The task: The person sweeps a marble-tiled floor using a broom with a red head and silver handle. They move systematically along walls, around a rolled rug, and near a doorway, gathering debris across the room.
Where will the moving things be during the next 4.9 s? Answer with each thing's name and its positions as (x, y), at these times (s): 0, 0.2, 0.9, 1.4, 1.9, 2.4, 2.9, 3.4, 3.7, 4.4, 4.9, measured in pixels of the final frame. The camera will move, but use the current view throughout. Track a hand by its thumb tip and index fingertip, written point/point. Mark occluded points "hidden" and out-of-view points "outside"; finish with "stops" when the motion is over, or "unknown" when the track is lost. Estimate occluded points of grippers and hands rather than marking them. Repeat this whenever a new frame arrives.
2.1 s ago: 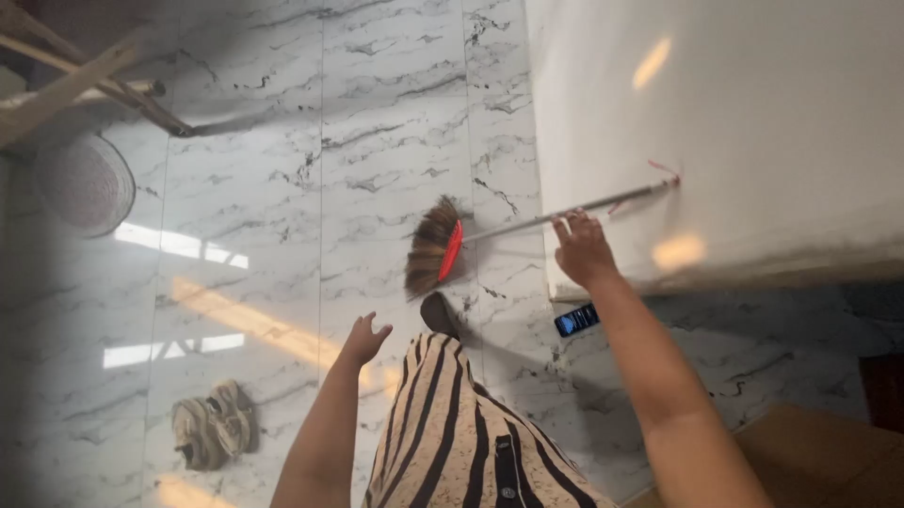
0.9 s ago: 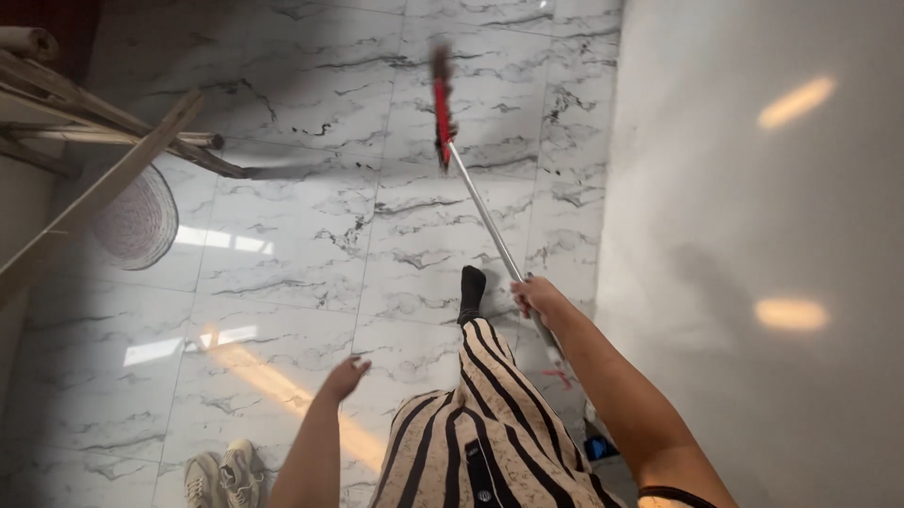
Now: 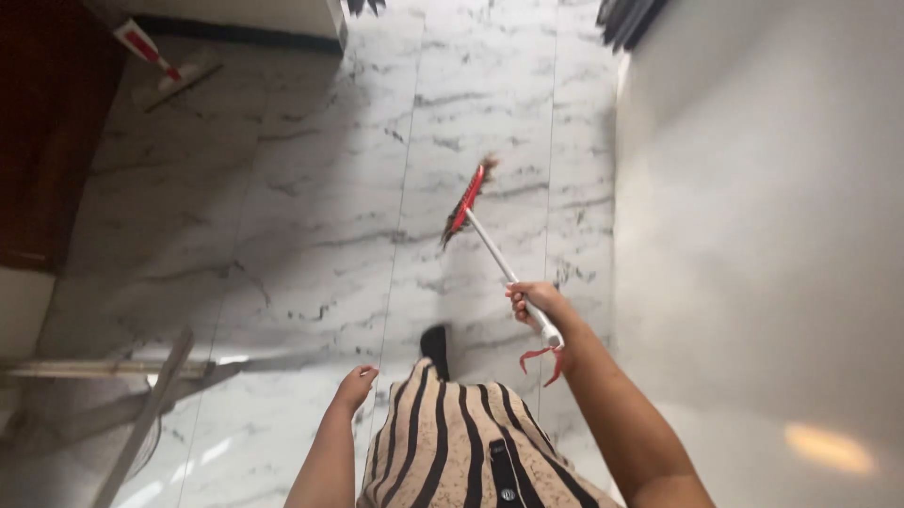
broom with red head and silver handle: (484, 237) (477, 173) outside outside outside outside outside outside outside outside outside
left hand: (384, 367)/(376, 367) (387, 293)/(380, 293) (384, 80)/(378, 92) outside outside outside outside outside outside outside outside
right hand: (511, 287)/(512, 292) (494, 220)/(496, 225) (491, 24)/(491, 29) outside outside outside outside outside outside outside outside

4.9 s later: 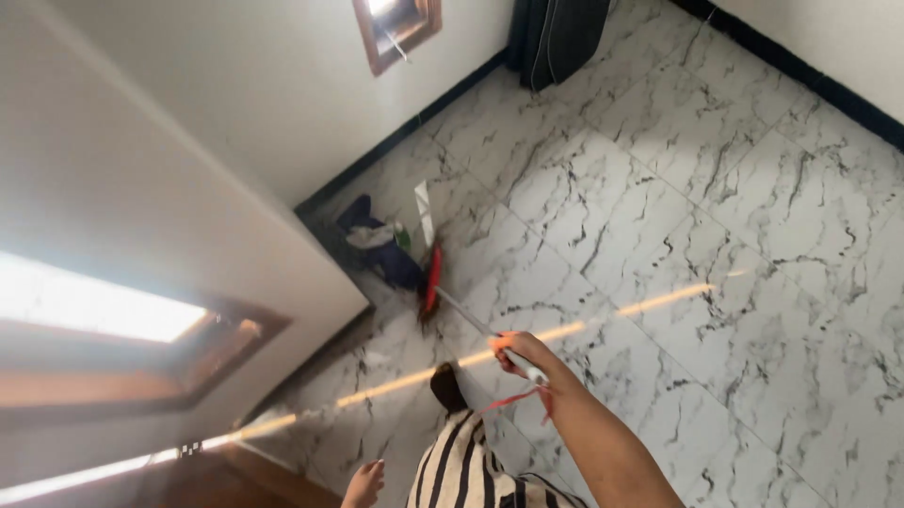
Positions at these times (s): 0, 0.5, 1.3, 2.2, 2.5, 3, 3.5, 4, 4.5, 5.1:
broom with red head and silver handle: (460, 310) (542, 216) (491, 124) (466, 32) (516, 35) outside (598, 52) outside (657, 89) outside
left hand: (382, 455)/(381, 461) (359, 326)/(358, 326) (421, 185)/(421, 189) (416, 99)/(413, 110) (414, 73)/(410, 81) (435, 82)/(429, 92) (455, 55)/(451, 65) (496, 36)/(494, 46) (513, 30)/(508, 38) (557, 8)/(550, 18)
right hand: (495, 344)/(493, 345) (516, 248)/(529, 245) (515, 149)/(512, 151) (464, 58)/(471, 59) (521, 54)/(523, 63) (499, 21)/(508, 24) (590, 66)/(592, 68) outside (642, 96)/(642, 105) outside

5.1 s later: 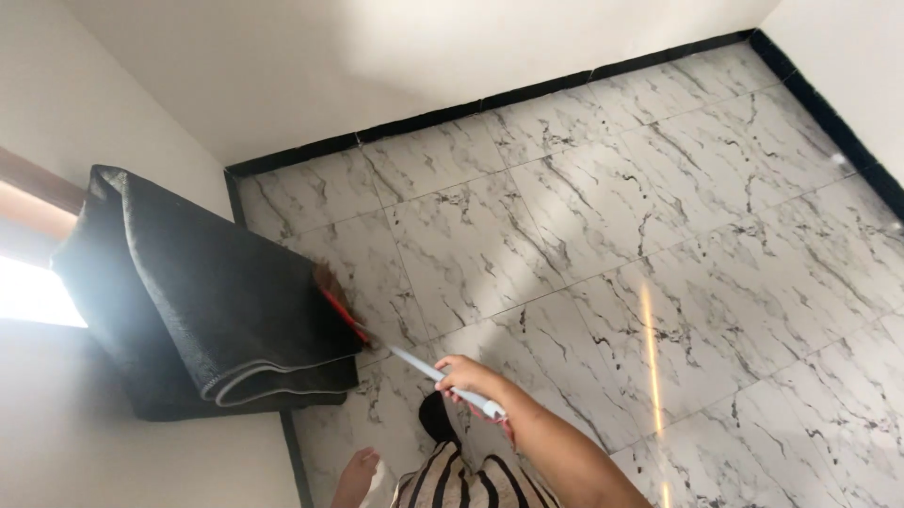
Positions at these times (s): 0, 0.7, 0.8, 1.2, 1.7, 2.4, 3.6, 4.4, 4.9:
broom with red head and silver handle: (400, 354) (464, 264) (420, 260) (398, 251) (499, 187) (385, 171) (383, 140) (293, 121) (406, 82)
left hand: (376, 455)/(371, 455) (365, 419)/(358, 425) (365, 412)/(359, 418) (364, 406)/(364, 413) (393, 314)/(390, 316) (345, 284)/(345, 290) (300, 288)/(304, 299) (308, 266)/(306, 277) (317, 146)/(321, 167)
right hand: (439, 385)/(431, 370) (464, 308)/(474, 296) (442, 297)/(444, 291) (448, 281)/(442, 271) (510, 226)/(508, 214) (418, 183)/(416, 181) (403, 152)/(406, 155) (324, 132)/(324, 134) (406, 102)/(411, 104)

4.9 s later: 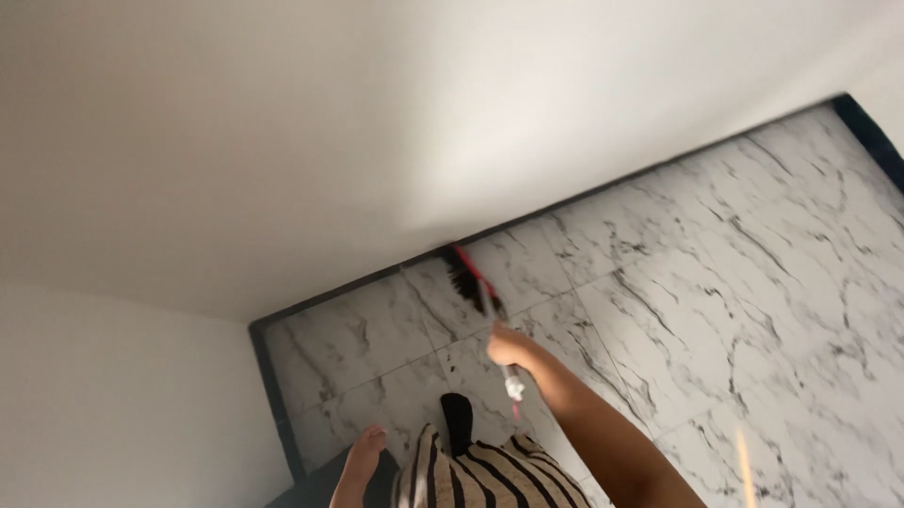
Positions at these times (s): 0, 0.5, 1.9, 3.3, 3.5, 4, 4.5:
broom with red head and silver handle: (490, 310) (496, 328) (547, 292) (628, 248) (679, 296) (710, 225) (712, 274)
left hand: (385, 420)/(384, 420) (394, 374)/(390, 379) (374, 308)/(367, 314) (524, 275)/(519, 278) (545, 238)/(538, 237) (585, 224)/(574, 224) (569, 226)/(556, 227)
right hand: (495, 346)/(499, 340) (551, 363)/(543, 356) (507, 325)/(527, 324) (631, 295)/(625, 292) (690, 337)/(684, 333) (674, 252)/(689, 255) (712, 315)/(708, 312)

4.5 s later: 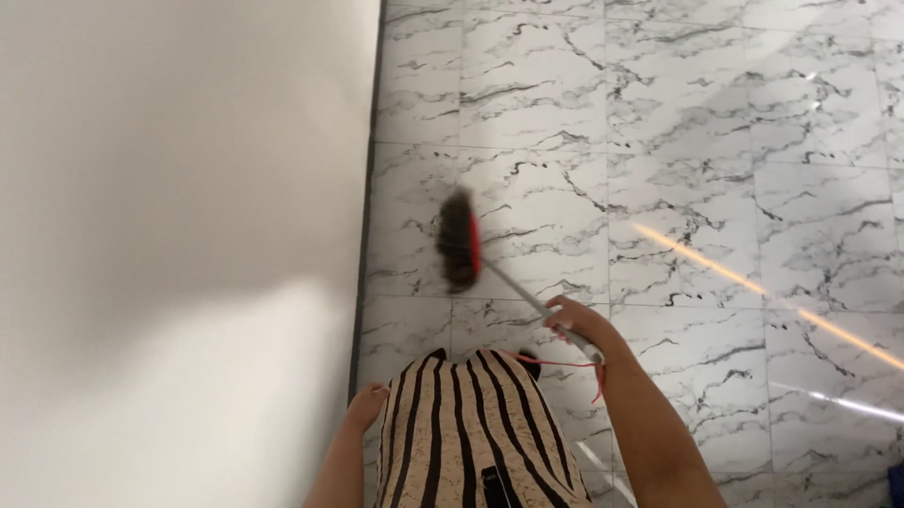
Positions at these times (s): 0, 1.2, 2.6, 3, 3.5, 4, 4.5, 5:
broom with red head and silver handle: (508, 282) (633, 186) (490, 126) (477, 289) (492, 164) (454, 160) (562, 80) (436, 26)
left hand: (390, 386)/(384, 384) (488, 320)/(480, 319) (444, 285)/(438, 291) (509, 343)/(504, 346) (517, 358)/(509, 360) (486, 298)/(480, 306) (423, 216)/(418, 221) (407, 195)/(403, 205)
right hand: (546, 326)/(541, 310) (639, 234)/(640, 239) (516, 145)/(520, 138) (529, 255)/(519, 257) (520, 190)/(518, 179) (502, 185)/(488, 177) (570, 125)/(574, 123) (464, 65)/(461, 61)

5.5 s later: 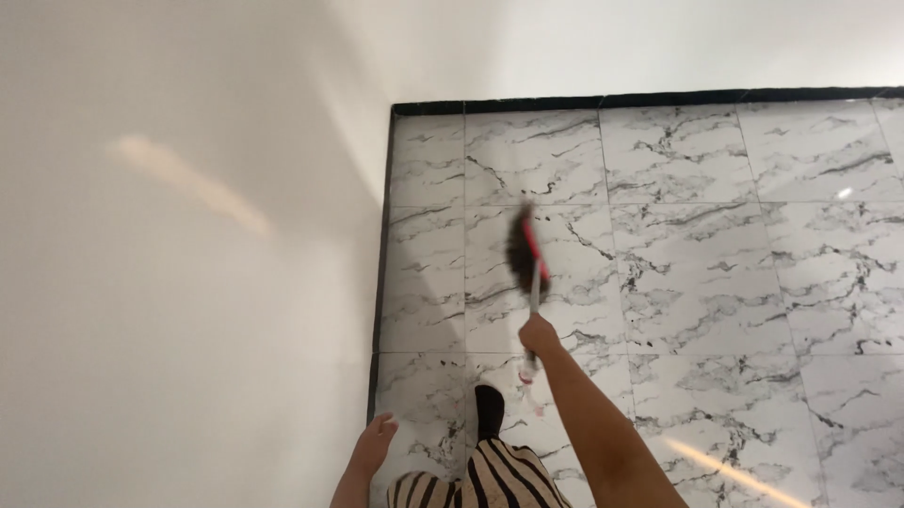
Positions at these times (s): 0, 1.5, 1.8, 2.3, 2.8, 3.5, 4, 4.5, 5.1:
broom with red head and silver handle: (535, 289) (419, 166) (422, 171) (508, 155) (427, 126) (447, 65) (527, 88) (437, 63) (573, 79)
left hand: (396, 422)/(394, 415) (377, 262)/(377, 268) (374, 250)/(373, 256) (377, 254)/(376, 261) (384, 213)/(383, 221) (420, 167)/(417, 177) unknown
right hand: (526, 329)/(531, 329) (441, 214)/(442, 202) (448, 201)/(448, 198) (491, 189)/(507, 182) (459, 152)/(457, 149) (460, 99)/(464, 92) (530, 110)/(533, 113) (466, 95)/(466, 93) (551, 119)/(553, 123)

